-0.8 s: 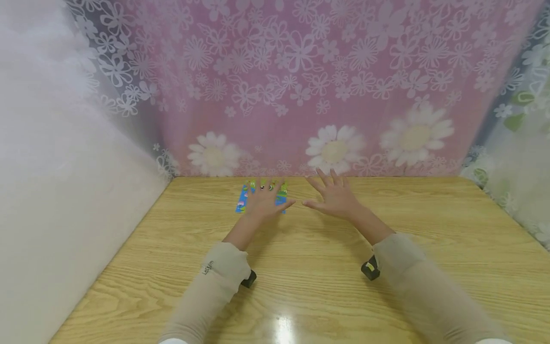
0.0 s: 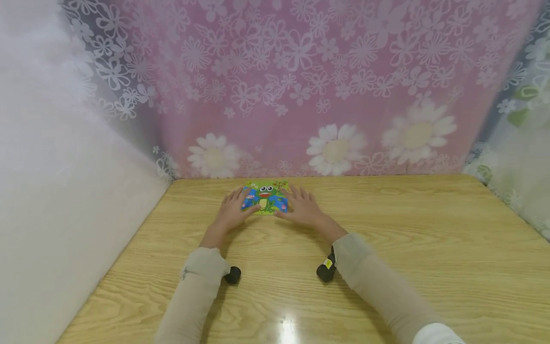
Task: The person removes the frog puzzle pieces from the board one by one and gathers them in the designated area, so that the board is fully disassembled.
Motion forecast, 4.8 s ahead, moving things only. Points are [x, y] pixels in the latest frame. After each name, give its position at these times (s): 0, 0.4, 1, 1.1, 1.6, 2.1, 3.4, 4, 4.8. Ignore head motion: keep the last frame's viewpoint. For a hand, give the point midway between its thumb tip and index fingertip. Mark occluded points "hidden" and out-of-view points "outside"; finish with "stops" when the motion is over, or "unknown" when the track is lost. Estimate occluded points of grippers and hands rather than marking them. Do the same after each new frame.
frog puzzle board: [265, 199] [264, 198] [266, 201] [267, 203] [269, 210] [269, 217] [272, 232] [272, 239] [274, 247]
green and blue corner puzzle piece: [252, 188] [251, 188] [252, 191] [253, 193] [254, 198] [253, 204] [256, 217] [257, 223] [257, 229]
frog eyes puzzle piece: [266, 188] [266, 188] [268, 191] [268, 193] [269, 198] [270, 204] [273, 219] [274, 225] [276, 231]
tree corner puzzle piece: [281, 186] [281, 187] [282, 189] [283, 190] [284, 196] [285, 202] [290, 216] [292, 222] [294, 229]
blue lotus puzzle piece: [250, 198] [251, 197] [252, 201] [253, 202] [253, 209] [254, 216] [256, 232] [256, 239] [257, 245]
left hand: [261, 196] [258, 199] [259, 207] [259, 208] [259, 215] [259, 223] [261, 240] [261, 248] [261, 254]
right hand: [284, 200] [283, 202] [287, 207] [288, 209] [291, 216] [292, 223] [297, 242] [300, 250] [302, 256]

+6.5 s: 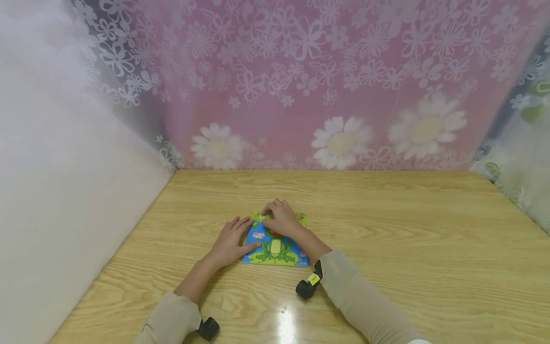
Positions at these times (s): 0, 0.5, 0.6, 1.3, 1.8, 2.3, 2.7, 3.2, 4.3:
green and blue corner puzzle piece: [260, 220] [260, 219] [260, 219] [261, 218] [262, 218] [279, 214] [298, 213] [321, 215] [327, 220]
right hand: [268, 218] [270, 216] [271, 216] [268, 220] [269, 219] [285, 214] [304, 214] [327, 215] [333, 219]

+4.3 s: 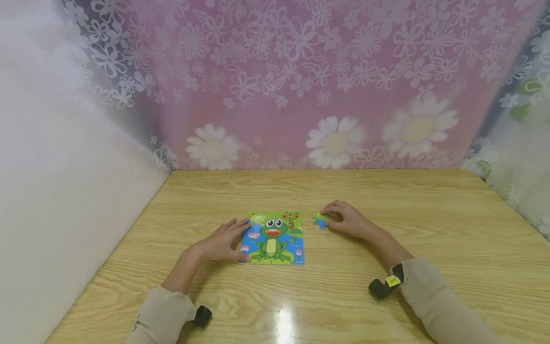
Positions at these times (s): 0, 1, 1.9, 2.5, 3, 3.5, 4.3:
right hand: [328, 219] [308, 213] [279, 219] [279, 217] [279, 220] [278, 221] [288, 217]

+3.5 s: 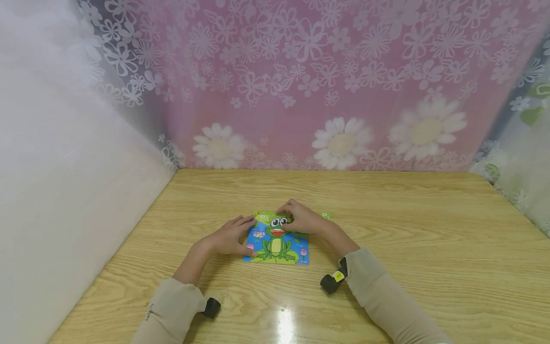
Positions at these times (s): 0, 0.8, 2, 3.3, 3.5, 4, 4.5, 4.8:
frog eyes puzzle piece: [280, 220] [288, 217] [343, 213] [352, 219] stops
right hand: [283, 220] [294, 217] [350, 213] [360, 219] [360, 219] [345, 214] [314, 217] [301, 219]

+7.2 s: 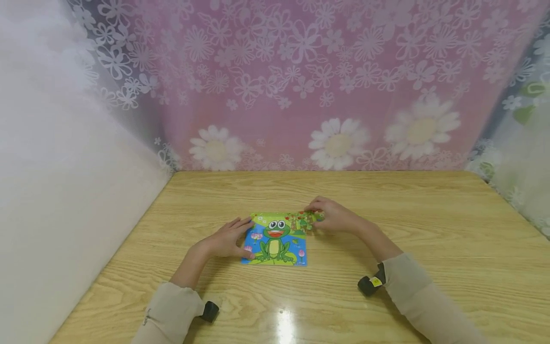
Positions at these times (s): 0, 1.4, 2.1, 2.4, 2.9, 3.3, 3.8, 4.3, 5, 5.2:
tree corner puzzle piece: [308, 220] [364, 218] [374, 221] stops
right hand: [314, 217] [369, 215] [381, 219] [381, 220] [381, 221] [377, 218] [345, 215] [307, 217] [269, 232] [266, 236]

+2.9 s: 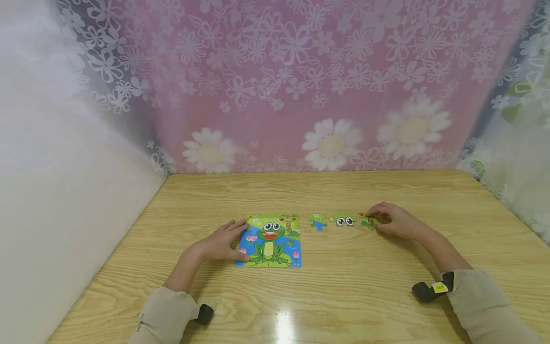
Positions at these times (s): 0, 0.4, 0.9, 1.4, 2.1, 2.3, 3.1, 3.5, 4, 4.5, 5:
blue lotus puzzle piece: [252, 239] [252, 239] [252, 239] [252, 239] [252, 239] [252, 239] [251, 238] [252, 237] [257, 235] [284, 231] [310, 230]
right hand: [375, 220] [371, 218] [339, 215] [302, 218] [264, 233] [260, 238] [260, 237] [263, 238] [268, 233] [295, 228] [321, 228]

